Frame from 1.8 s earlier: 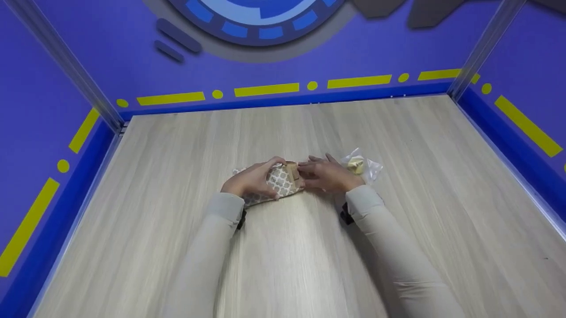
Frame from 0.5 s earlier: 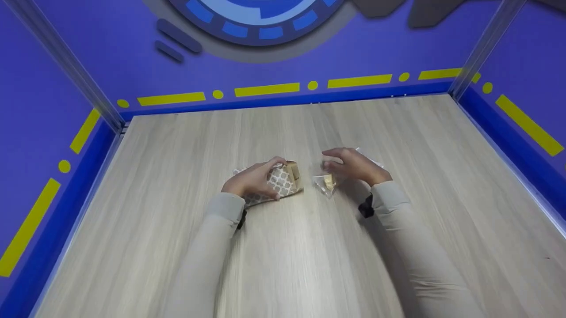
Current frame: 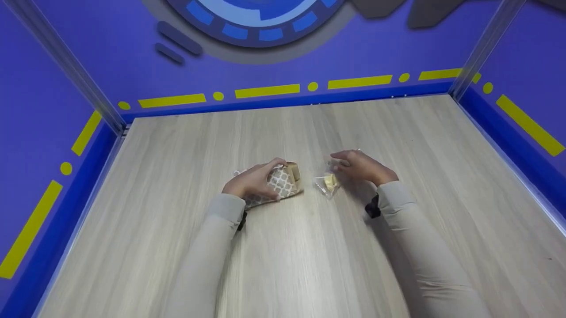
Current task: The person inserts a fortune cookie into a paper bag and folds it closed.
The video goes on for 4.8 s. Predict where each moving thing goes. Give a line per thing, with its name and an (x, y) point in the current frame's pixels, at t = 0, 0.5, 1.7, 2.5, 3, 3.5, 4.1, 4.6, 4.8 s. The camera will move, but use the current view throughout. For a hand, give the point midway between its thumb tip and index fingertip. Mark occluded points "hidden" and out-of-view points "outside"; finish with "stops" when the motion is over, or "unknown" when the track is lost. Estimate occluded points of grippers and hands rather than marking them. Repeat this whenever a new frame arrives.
fortune cookie in clear wrapper: (331, 181) (326, 183) (321, 182) (320, 177) (319, 174) (316, 172) (310, 175) (304, 179) (302, 180)
right hand: (336, 166) (339, 170) (340, 172) (339, 167) (339, 164) (336, 163) (329, 164) (323, 166) (321, 167)

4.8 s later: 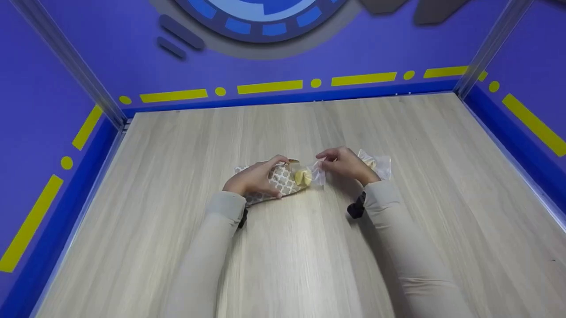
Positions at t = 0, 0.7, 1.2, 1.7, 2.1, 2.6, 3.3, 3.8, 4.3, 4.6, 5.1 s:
right hand: (323, 165) (318, 163) (318, 167) (315, 167) (311, 168) (306, 171) (305, 167) (307, 158) (306, 154) stops

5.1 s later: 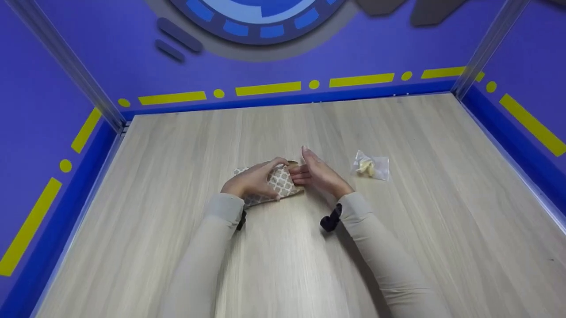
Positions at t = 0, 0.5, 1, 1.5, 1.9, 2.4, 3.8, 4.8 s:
right hand: (306, 153) (290, 162) (300, 157) (307, 161) (321, 159) (342, 152) (383, 158) (382, 168)

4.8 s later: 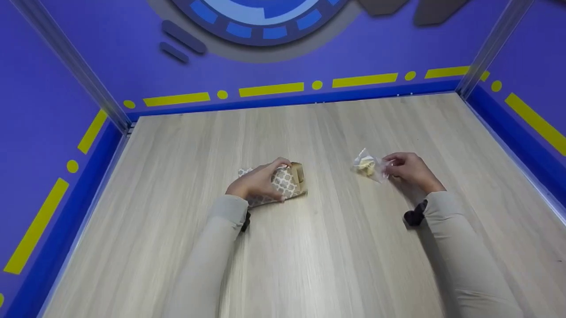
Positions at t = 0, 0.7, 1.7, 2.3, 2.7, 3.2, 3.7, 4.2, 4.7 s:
fortune cookie in clear wrapper: (367, 166) (358, 163) (345, 164) (329, 167) (320, 171) (311, 175) (305, 178) (305, 181) (301, 182)
right hand: (385, 168) (379, 162) (364, 158) (348, 160) (337, 164) (329, 167) (321, 169) (321, 171) (314, 173)

